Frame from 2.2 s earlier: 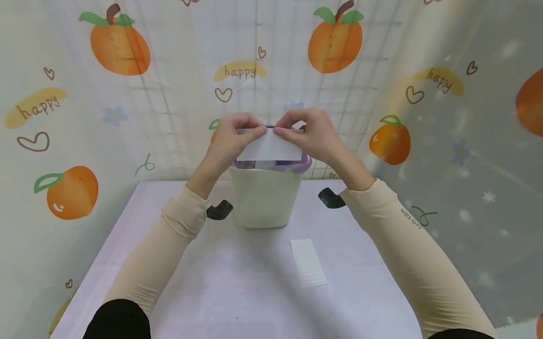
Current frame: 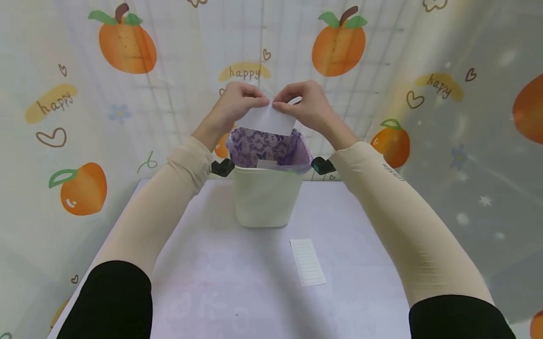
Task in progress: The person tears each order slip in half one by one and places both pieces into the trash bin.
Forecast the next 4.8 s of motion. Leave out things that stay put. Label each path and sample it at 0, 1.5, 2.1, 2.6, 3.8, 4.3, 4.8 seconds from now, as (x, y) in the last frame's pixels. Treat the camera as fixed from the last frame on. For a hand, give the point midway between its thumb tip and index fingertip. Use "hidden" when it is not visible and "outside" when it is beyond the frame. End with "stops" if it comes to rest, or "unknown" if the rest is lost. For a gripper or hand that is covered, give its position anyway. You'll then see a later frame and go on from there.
white paper order slip: (267, 120) (290, 110) hidden hidden hidden hidden hidden
left hand: (286, 105) (284, 124) (274, 120) (269, 116) (234, 131) (225, 140) (220, 148)
right hand: (290, 107) (301, 90) (305, 101) (321, 106) (360, 136) (365, 149) (369, 161)

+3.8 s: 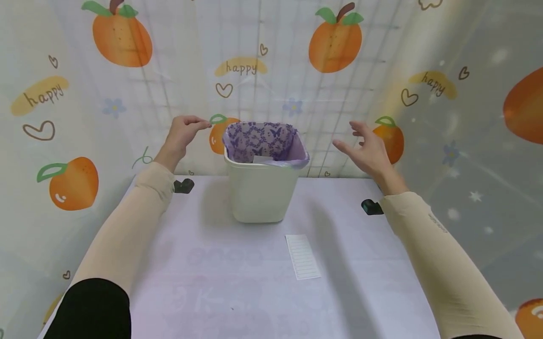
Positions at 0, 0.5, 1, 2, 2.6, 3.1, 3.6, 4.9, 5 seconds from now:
left hand: (230, 127) (221, 136) (216, 145) (210, 163) (208, 170) (211, 180) (211, 201) (214, 213) (214, 215)
right hand: (356, 133) (361, 146) (365, 158) (362, 178) (350, 190) (344, 199) (343, 209) (352, 214) (352, 215)

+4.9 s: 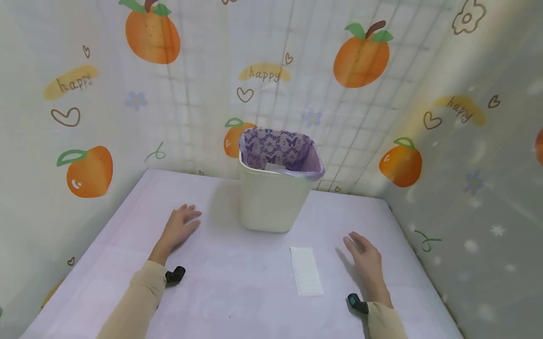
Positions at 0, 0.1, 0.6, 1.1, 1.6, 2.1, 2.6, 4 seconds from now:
white lined order slip: (306, 271) (306, 271) (306, 271) (306, 271) (306, 271) (305, 273) (304, 276) (256, 260)
left hand: (220, 216) (221, 218) (223, 220) (234, 226) (244, 233) (254, 240) stops
right hand: (362, 233) (362, 234) (356, 238) (347, 240) (324, 244) (314, 249) (314, 255) (280, 240)

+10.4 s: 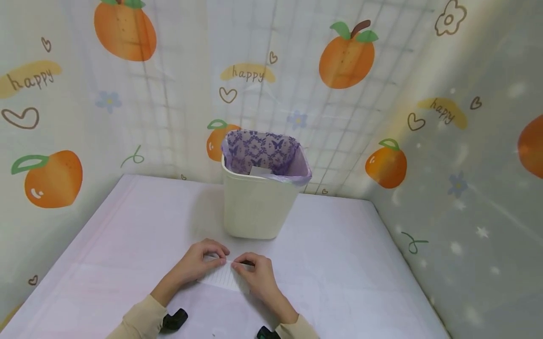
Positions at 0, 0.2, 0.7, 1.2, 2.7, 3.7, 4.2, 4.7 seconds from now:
white lined order slip: (225, 275) (226, 274) (232, 271) (236, 265) (255, 233) (263, 213) (265, 200) (269, 188)
left hand: (244, 257) (246, 256) (251, 255) (256, 248) (273, 219) (280, 198) (283, 187) (287, 172)
right hand: (252, 259) (253, 258) (257, 254) (261, 249) (280, 220) (290, 197) (289, 187) (292, 173)

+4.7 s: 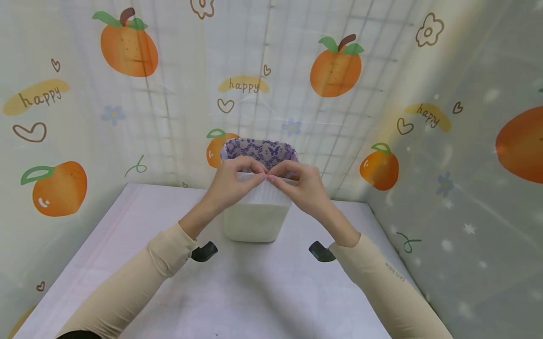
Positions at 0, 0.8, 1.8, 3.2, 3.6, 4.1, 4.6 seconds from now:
white lined order slip: (266, 191) (268, 168) (265, 152) (271, 147) (271, 145) (284, 137) (288, 138)
left hand: (281, 176) (283, 154) (281, 136) (287, 137) (284, 144) stops
right hand: (286, 177) (287, 155) (288, 138) (293, 132) (293, 128) (298, 120) (301, 123)

